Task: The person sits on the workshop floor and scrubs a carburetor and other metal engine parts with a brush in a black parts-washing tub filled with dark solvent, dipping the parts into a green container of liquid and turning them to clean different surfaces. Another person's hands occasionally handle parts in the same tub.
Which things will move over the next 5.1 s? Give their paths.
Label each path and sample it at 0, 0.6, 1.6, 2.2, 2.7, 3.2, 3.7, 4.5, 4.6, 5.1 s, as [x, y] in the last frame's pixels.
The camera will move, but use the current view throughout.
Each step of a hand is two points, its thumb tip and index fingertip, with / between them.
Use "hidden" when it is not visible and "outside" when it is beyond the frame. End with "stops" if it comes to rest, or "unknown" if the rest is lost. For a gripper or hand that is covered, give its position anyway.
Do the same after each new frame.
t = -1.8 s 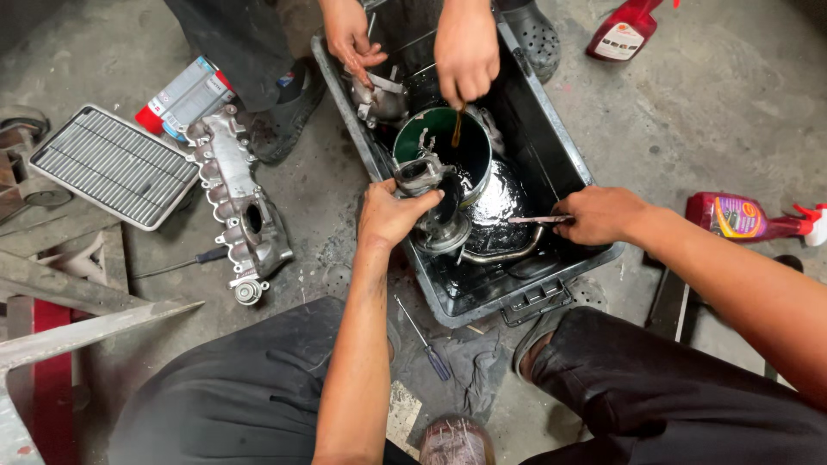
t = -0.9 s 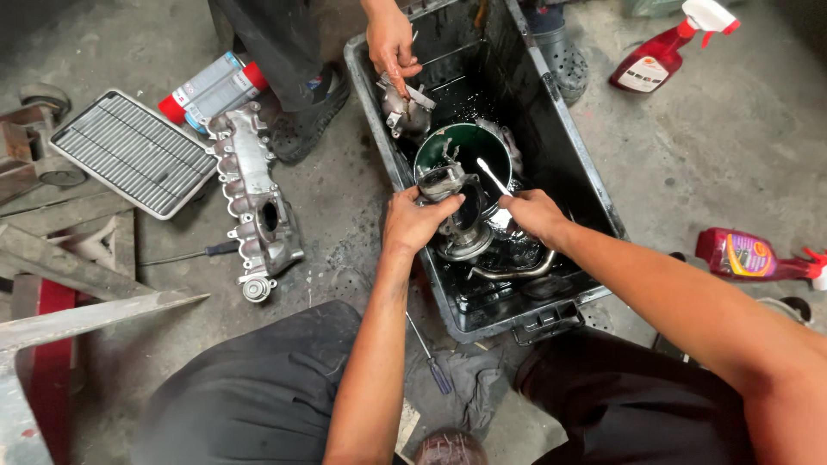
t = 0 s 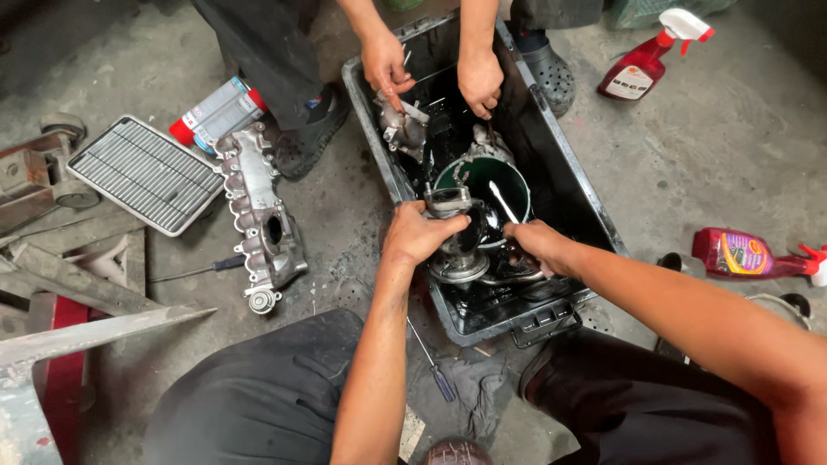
metal carburetor-like valve body: [455, 232] [474, 225] [460, 199] [458, 254] [462, 272] [476, 283] [460, 283] [464, 303] [462, 298] [463, 289]
pink toothbrush: [505, 207] [503, 198] [513, 180] [490, 244] [494, 254] [511, 265] [505, 264] [494, 297] [496, 284] [502, 280]
left hand: [463, 222]/[448, 217] [477, 214]/[463, 209] [459, 182]/[453, 181] [464, 235]/[433, 231] [471, 258]/[450, 240] [494, 272]/[450, 243] [469, 266]/[440, 233] [474, 285]/[455, 257] [472, 283]/[453, 254] [472, 277]/[456, 242]
right hand: [507, 231]/[511, 252] [521, 222]/[519, 216] [547, 178]/[545, 179] [521, 258]/[508, 241] [533, 272]/[511, 247] [546, 284]/[532, 266] [532, 278]/[522, 264] [520, 315]/[515, 305] [524, 300]/[524, 294] [533, 294]/[532, 288]

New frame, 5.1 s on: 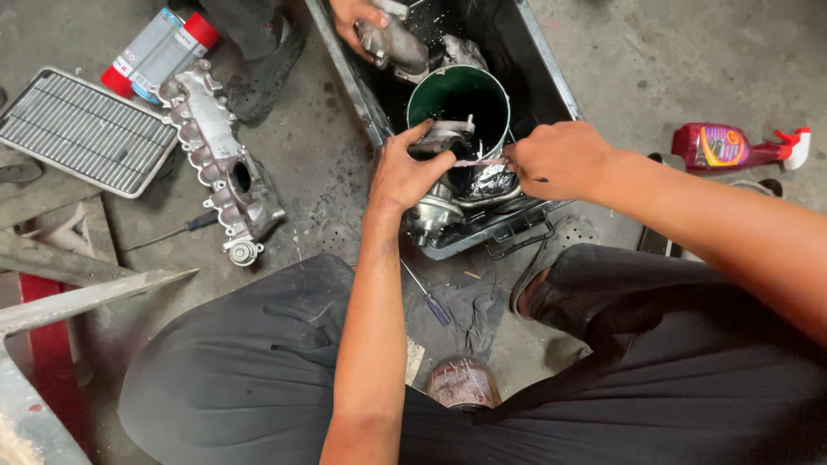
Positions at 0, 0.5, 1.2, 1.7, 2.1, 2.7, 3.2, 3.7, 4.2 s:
metal carburetor-like valve body: [439, 178] [438, 194] [441, 172] [444, 160] [424, 155] [420, 168] [414, 146] [407, 118] [390, 81]
pink toothbrush: [486, 161] [492, 174] [473, 166] [485, 134] [480, 138] [470, 179] [457, 131] [458, 115] [443, 69]
left hand: [450, 158]/[427, 123] [451, 182]/[427, 139] [454, 151]/[432, 111] [460, 140]/[440, 104] [441, 135]/[431, 88] [427, 143]/[422, 112] [422, 120]/[414, 91] [421, 88]/[411, 59] [410, 38]/[397, 10]
right hand: [524, 172]/[522, 168] [525, 197]/[523, 187] [524, 180]/[515, 163] [517, 144]/[512, 142] [525, 146]/[527, 139] [503, 187]/[505, 185] [491, 157]/[493, 143] [491, 143]/[506, 139] [485, 91]/[502, 86]

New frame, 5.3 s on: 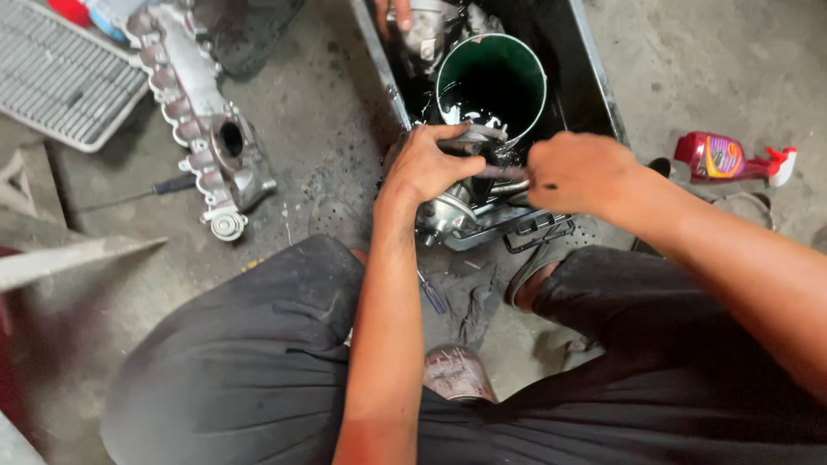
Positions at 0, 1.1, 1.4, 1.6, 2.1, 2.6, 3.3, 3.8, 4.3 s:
metal carburetor-like valve body: [461, 181] [491, 111] [482, 107] [471, 129] [463, 164] [459, 185] [476, 181] stops
pink toothbrush: [505, 172] [476, 38] [470, 46] [483, 64] [542, 140] [517, 171] [519, 191] [512, 196] [518, 174]
left hand: [477, 164]/[464, 125] [510, 89]/[494, 46] [503, 97]/[486, 60] [498, 119]/[479, 82] [486, 150]/[467, 110] [483, 170]/[469, 132] [495, 167]/[479, 125] [499, 169]/[483, 125] [503, 170]/[486, 125]
right hand: [527, 204]/[536, 203] [493, 59]/[492, 57] [481, 72]/[482, 66] [494, 68]/[500, 64] [590, 156]/[581, 151] [548, 206]/[549, 199] [553, 207]/[557, 209] [545, 220]/[547, 214] [557, 222]/[551, 185]

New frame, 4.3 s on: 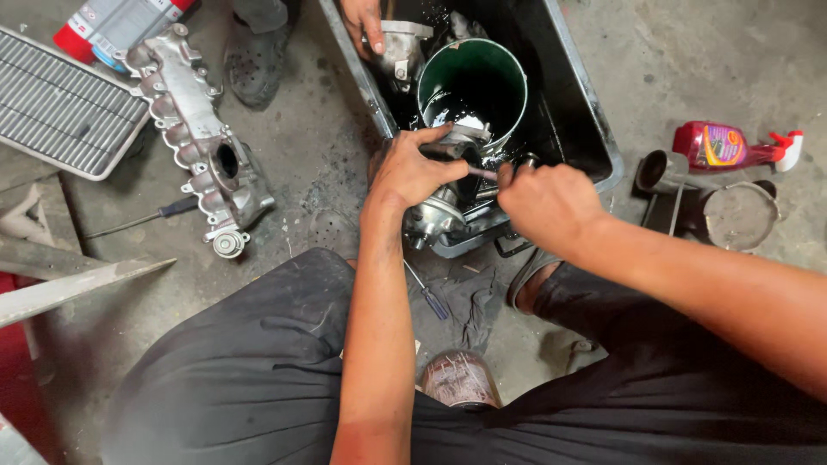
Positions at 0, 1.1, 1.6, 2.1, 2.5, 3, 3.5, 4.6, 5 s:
metal carburetor-like valve body: [442, 187] [439, 189] [437, 169] [458, 78] [455, 112] [456, 161] [467, 156] [458, 150] [459, 135]
pink toothbrush: [485, 173] [508, 158] [492, 74] outside [549, 57] [516, 137] [525, 138] [525, 127] [531, 114]
left hand: [464, 171]/[449, 129] [453, 174]/[441, 138] [450, 161]/[434, 121] [489, 45]/[458, 12] [481, 82]/[463, 47] [479, 139]/[458, 99] [489, 134]/[468, 91] [484, 122]/[457, 78] [488, 107]/[461, 69]
right hand: [525, 218]/[518, 182] [545, 170]/[544, 169] [450, 108]/[454, 102] outside/[494, 7] [600, 65]/[606, 80] [547, 151]/[557, 147] [557, 148]/[569, 153] [594, 155]/[551, 125] [589, 144]/[547, 110]

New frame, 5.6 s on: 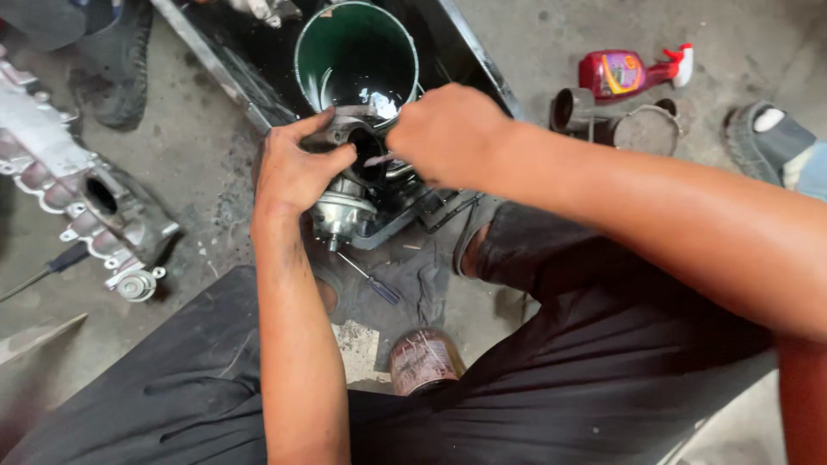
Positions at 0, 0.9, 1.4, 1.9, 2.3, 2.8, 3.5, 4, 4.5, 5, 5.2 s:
metal carburetor-like valve body: [346, 174] [354, 175] [358, 166] [360, 166] [354, 163] [338, 154] [316, 134] [315, 136] [316, 140] [327, 135] [306, 133]
pink toothbrush: [380, 159] [375, 148] [372, 142] [376, 136] [383, 150] [393, 121] [376, 94] [371, 102] [369, 103] [405, 86] [421, 23]
left hand: [350, 149]/[328, 109] [359, 147]/[338, 104] [359, 145]/[341, 104] [361, 145]/[343, 102] [362, 143]/[337, 94] [348, 130]/[327, 85] [327, 110]/[309, 65] [326, 113]/[306, 67] [331, 116]/[312, 66] [323, 127]/[301, 60] [299, 132]/[244, 49]
right hand: [436, 165]/[434, 159] [406, 168]/[411, 166] [417, 156]/[421, 151] [422, 156]/[420, 146] [434, 152]/[428, 142] [447, 130]/[423, 132] [422, 112]/[404, 106] [418, 120]/[396, 114] [419, 130]/[402, 125] [466, 74]/[440, 70] [464, 10]/[438, 9]

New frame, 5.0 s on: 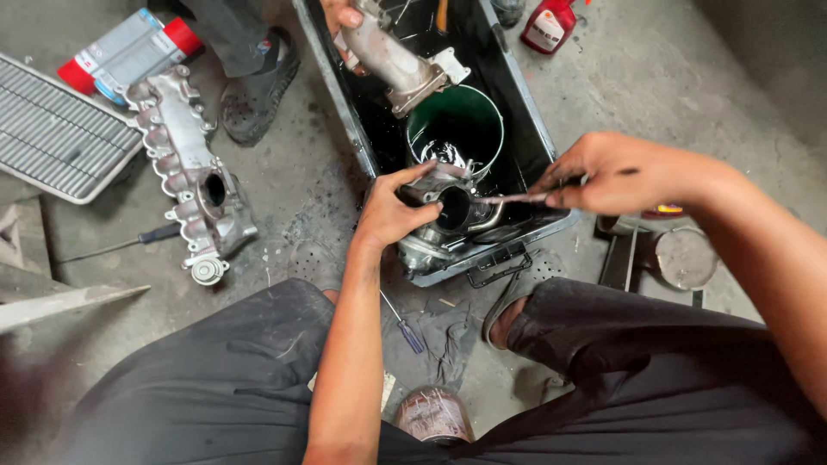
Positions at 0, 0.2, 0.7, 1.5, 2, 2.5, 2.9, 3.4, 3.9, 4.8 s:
metal carburetor-like valve body: [437, 214] [423, 210] [403, 180] [414, 162] [409, 167] [419, 169] [421, 164] [415, 158] [419, 156] [427, 166]
pink toothbrush: [513, 199] [532, 162] [456, 136] [496, 117] [458, 168] [469, 176] [469, 169] [478, 126] [431, 122] [476, 169]
left hand: [437, 208]/[434, 162] [419, 208]/[400, 148] [406, 201]/[364, 148] [433, 184]/[389, 143] [432, 190]/[381, 150] [438, 189]/[394, 151] [441, 185]/[393, 146] [437, 178]/[387, 141] [438, 176]/[394, 138] [448, 187]/[399, 148]
right hand: [560, 202]/[539, 194] [565, 163]/[545, 156] [477, 143]/[467, 139] [534, 124]/[516, 119] [496, 180]/[485, 175] [513, 203]/[480, 175] [513, 193]/[483, 170] [509, 133]/[491, 129] [452, 132]/[449, 128] [511, 201]/[490, 186]

